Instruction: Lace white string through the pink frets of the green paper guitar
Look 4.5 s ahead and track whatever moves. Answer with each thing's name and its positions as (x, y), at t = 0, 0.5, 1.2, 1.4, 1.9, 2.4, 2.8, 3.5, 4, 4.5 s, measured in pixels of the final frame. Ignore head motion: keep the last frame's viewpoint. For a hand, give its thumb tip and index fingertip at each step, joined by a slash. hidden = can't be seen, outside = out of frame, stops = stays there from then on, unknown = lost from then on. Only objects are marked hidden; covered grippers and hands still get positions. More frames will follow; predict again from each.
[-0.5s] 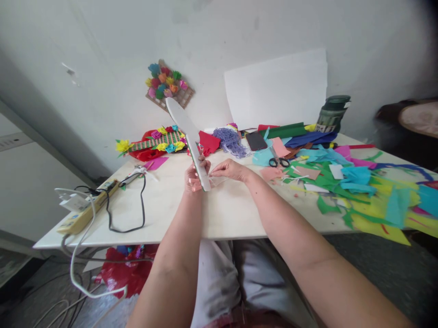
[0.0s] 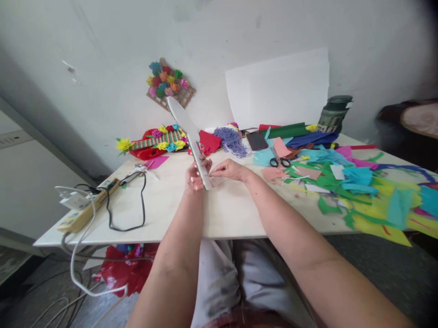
green paper guitar with pink frets: (191, 138) (191, 139) (198, 145) (201, 147) (198, 151) (194, 149) (192, 149) (185, 147) stops
white string: (216, 181) (218, 180) (224, 180) (226, 180) (232, 178) (231, 177) (229, 179) (224, 175) stops
left hand: (196, 161)/(199, 156) (201, 160)/(199, 151) (204, 162)/(202, 153) (205, 163)/(203, 155) (205, 162)/(203, 158) (204, 162)/(202, 158) (203, 161)/(201, 158) stops
right hand: (212, 176)/(209, 176) (213, 174)/(213, 177) (222, 161)/(221, 160) (225, 148)/(222, 161) (236, 165)/(233, 164) (227, 150)/(225, 150) (215, 163)/(215, 165) (220, 148)/(220, 151) (215, 156)/(215, 160) (219, 151)/(218, 155)

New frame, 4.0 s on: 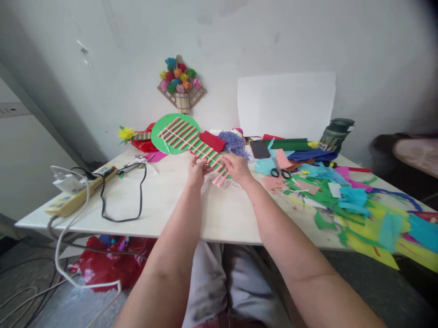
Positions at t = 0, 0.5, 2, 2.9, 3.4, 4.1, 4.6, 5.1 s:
green paper guitar with pink frets: (190, 143) (190, 144) (185, 140) (183, 143) (189, 141) (191, 143) (190, 143) (179, 137)
white string: (228, 179) (228, 181) (223, 178) (224, 176) (223, 177) (234, 158) (246, 158) (225, 169)
thin wire needle: hidden hidden hidden hidden hidden (267, 139) (306, 132) hidden
left hand: (207, 161)/(201, 158) (207, 160)/(202, 157) (217, 164)/(210, 151) (220, 163)/(208, 150) (219, 164)/(209, 156) (217, 166)/(209, 156) (212, 165)/(205, 155) (212, 163)/(201, 151)
right hand: (222, 158)/(221, 162) (225, 153)/(224, 157) (227, 152)/(222, 152) (224, 158)/(223, 158) (222, 158)/(221, 163) (256, 141)/(247, 136) (289, 140)/(280, 133) (226, 161)/(227, 161)

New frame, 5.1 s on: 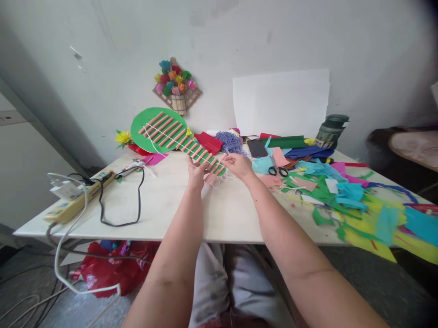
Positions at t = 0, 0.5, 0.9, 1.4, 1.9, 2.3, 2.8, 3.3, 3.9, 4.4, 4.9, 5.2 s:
green paper guitar with pink frets: (175, 138) (176, 140) (174, 140) (179, 140) (179, 140) (187, 140) (208, 145) (219, 144) (248, 136) (256, 133) (250, 133) (243, 128)
white string: (222, 169) (237, 153) (237, 156) (224, 170) (242, 153) (242, 155) (233, 157) (218, 154) (234, 149) (237, 151) (234, 150) (230, 163)
left hand: (209, 163)/(197, 152) (208, 164)/(197, 154) (207, 163)/(196, 155) (210, 164)/(199, 153) (209, 165)/(199, 156) (211, 168)/(204, 156) (217, 173)/(218, 159) (221, 178)/(225, 159) (203, 155)/(222, 160) (221, 166)/(222, 165) (217, 165)/(217, 163) (213, 163)/(213, 162)
right hand: (223, 161)/(224, 161) (256, 142)/(253, 142) (255, 146)/(255, 150) (225, 159)/(226, 161) (269, 139)/(265, 138) (266, 138)/(263, 139) (256, 147)/(257, 146) (229, 161)/(232, 166) (237, 152)/(242, 156) (238, 152)/(243, 159) (237, 150)/(238, 158) (233, 153)/(230, 158)

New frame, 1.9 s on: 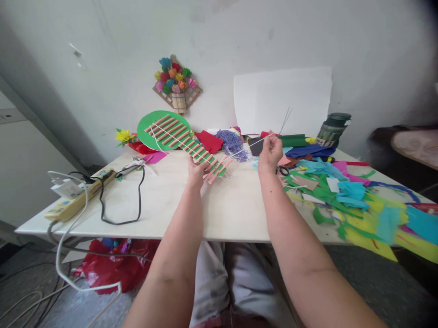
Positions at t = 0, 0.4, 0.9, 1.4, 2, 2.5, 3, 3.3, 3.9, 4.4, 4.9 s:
green paper guitar with pink frets: (179, 138) (187, 139) (208, 144) (220, 142) (248, 135) (256, 132) (251, 131) (244, 126) (238, 128) (246, 151) (246, 158)
white string: (242, 151) (242, 153) (234, 155) (218, 153) (235, 148) (238, 150) (235, 148) (231, 162) (230, 169) (241, 170) (238, 172)
left hand: (209, 163)/(200, 154) (211, 166)/(204, 154) (217, 172)/(218, 157) (221, 177)/(225, 158) (203, 153)/(223, 158) (222, 165)/(223, 164) (218, 163)/(218, 162) (214, 161)/(213, 161) (211, 161)/(210, 161) (207, 164)/(207, 163) (201, 164)/(202, 163)
right hand: (270, 137)/(266, 136) (268, 136)/(264, 137) (257, 145)/(258, 144) (230, 160)/(233, 165) (237, 151)/(243, 154) (238, 151)/(244, 157) (238, 149)/(239, 156) (234, 152)/(231, 157) (229, 163)/(227, 166) (248, 148)/(249, 150) (243, 154)/(246, 157)

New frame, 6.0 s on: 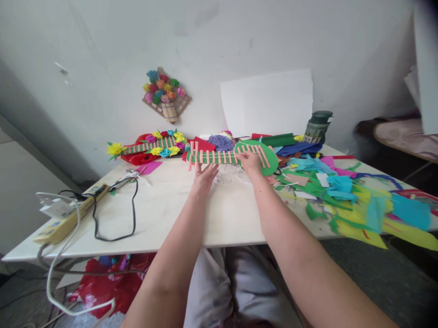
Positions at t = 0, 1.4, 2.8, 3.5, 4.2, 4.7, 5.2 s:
green paper guitar with pink frets: (240, 158) (211, 163) (204, 150) (197, 148) (194, 139) (189, 140) (175, 142)
white string: (229, 174) (248, 160) (235, 172) (224, 175) (219, 176) (215, 176) (217, 171)
left hand: (212, 167)/(204, 158) (178, 169)/(177, 167) (187, 161)/(193, 162) (208, 168)/(201, 159) (209, 166)/(204, 158) (208, 165)/(199, 159) (195, 165)/(182, 160)
right hand: (237, 155)/(238, 157) (249, 148)/(250, 148) (238, 152)/(244, 160) (227, 157)/(231, 163) (215, 163)/(221, 168) (210, 167)/(216, 173) (233, 155)/(230, 163)

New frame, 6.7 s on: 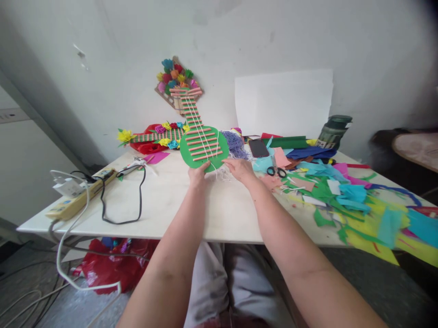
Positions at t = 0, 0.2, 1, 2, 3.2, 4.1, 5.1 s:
green paper guitar with pink frets: (199, 135) (200, 135) (205, 138) (210, 138) (213, 137) (224, 139) (217, 136)
white string: (218, 169) (218, 168) (219, 168) (219, 167) (220, 166) (224, 156) (220, 162)
left hand: (210, 161)/(201, 156) (210, 162)/(201, 156) (213, 163)/(204, 156) (215, 164)/(210, 159) (218, 163)/(212, 161) (221, 166)/(217, 165) (216, 163)/(213, 161)

